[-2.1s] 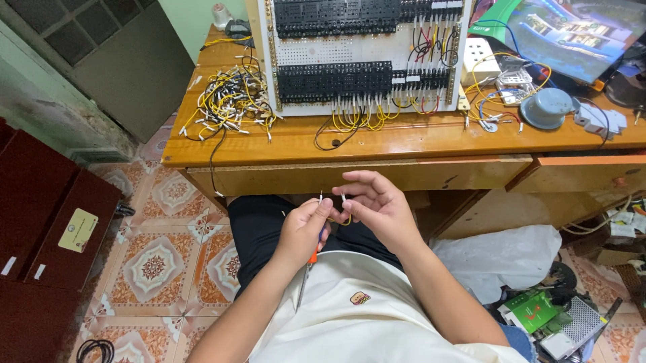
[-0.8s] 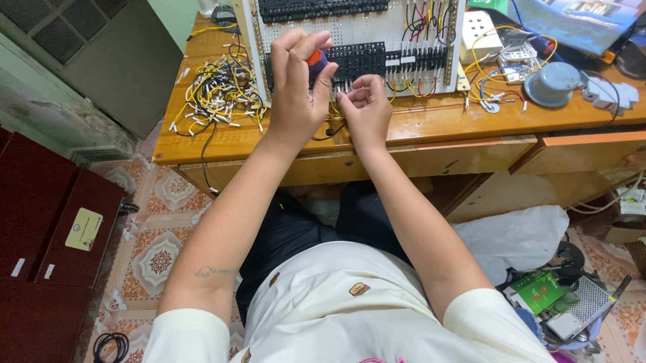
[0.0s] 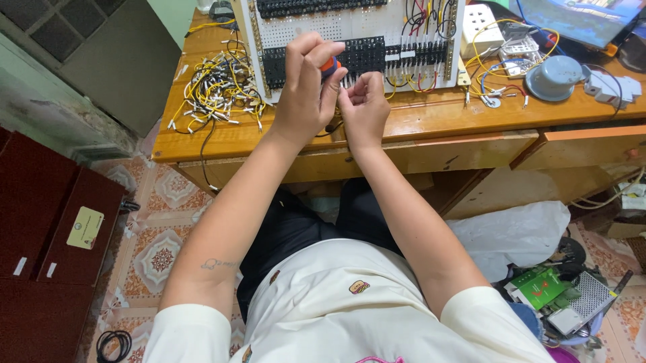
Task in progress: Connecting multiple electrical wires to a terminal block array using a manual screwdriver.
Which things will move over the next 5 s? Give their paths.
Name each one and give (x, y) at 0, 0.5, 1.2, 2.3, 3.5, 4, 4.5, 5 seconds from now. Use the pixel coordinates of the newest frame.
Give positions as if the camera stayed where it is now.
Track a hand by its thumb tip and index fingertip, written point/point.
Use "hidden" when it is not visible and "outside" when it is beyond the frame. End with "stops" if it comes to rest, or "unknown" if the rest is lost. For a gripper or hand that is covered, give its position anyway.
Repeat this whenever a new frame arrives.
orange and blue screwdriver: (329, 69) (335, 71) (342, 74) (342, 67) (341, 67) hidden hidden hidden
left hand: (342, 70)/(342, 48) (346, 68)/(337, 70) (357, 77)/(357, 27) (358, 70)/(353, 13) (342, 72)/(345, 16) (357, 68)/(356, 12) (357, 64)/(386, 38) (356, 85)/(372, 65)
right hand: (340, 87)/(357, 92) (344, 93)/(354, 96) (343, 89)/(357, 87) (344, 82)/(354, 89) (343, 84)/(345, 77) (350, 87)/(350, 86) (343, 94)/(350, 92) (339, 106)/(356, 71)

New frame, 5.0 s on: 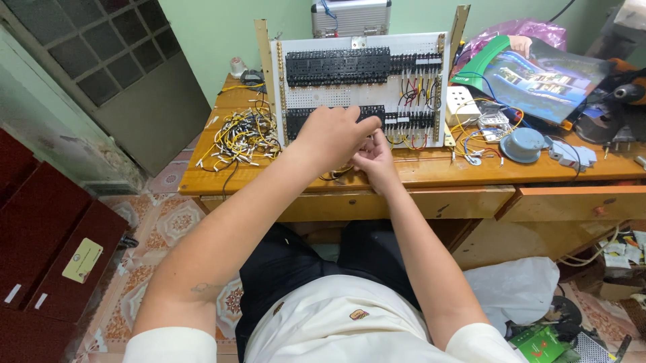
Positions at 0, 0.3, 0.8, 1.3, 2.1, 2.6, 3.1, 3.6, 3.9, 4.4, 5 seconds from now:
orange and blue screwdriver: hidden (332, 128) (310, 130) (316, 132) (324, 135) (325, 130) hidden hidden hidden hidden (323, 134)
short yellow wire with white ferrules: (342, 169) (339, 162) (337, 164) (328, 166) hidden hidden hidden hidden hidden hidden hidden
left hand: (361, 139)/(374, 125) (346, 128)/(336, 123) (319, 127)/(311, 123) (326, 134)/(333, 112) (326, 137)/(326, 108) (324, 138)/(335, 89) (332, 137)/(333, 106) (335, 135)/(333, 110) (333, 134)/(331, 106) (335, 134)/(334, 98) (332, 133)/(333, 106)
right hand: (345, 156)/(360, 129) (343, 175)/(343, 151) (332, 162)/(334, 162) (329, 151)/(332, 151) (328, 147)/(331, 155) (325, 148)/(328, 155) (327, 146)/(333, 152) stops

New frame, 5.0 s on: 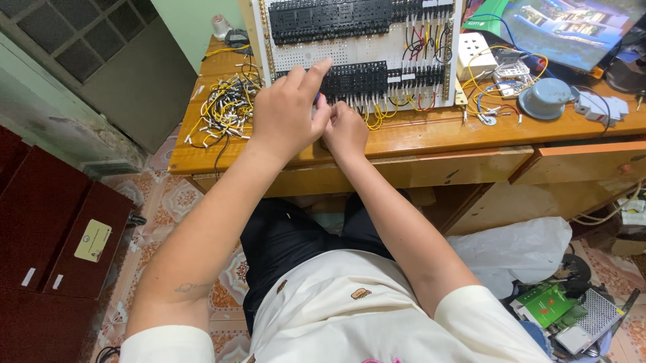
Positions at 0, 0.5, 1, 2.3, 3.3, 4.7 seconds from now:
left hand: (327, 97)/(326, 65) (334, 96)/(323, 75) (329, 99)/(322, 62) (322, 98)/(320, 70) (321, 98)/(323, 65) (319, 108)/(323, 74)

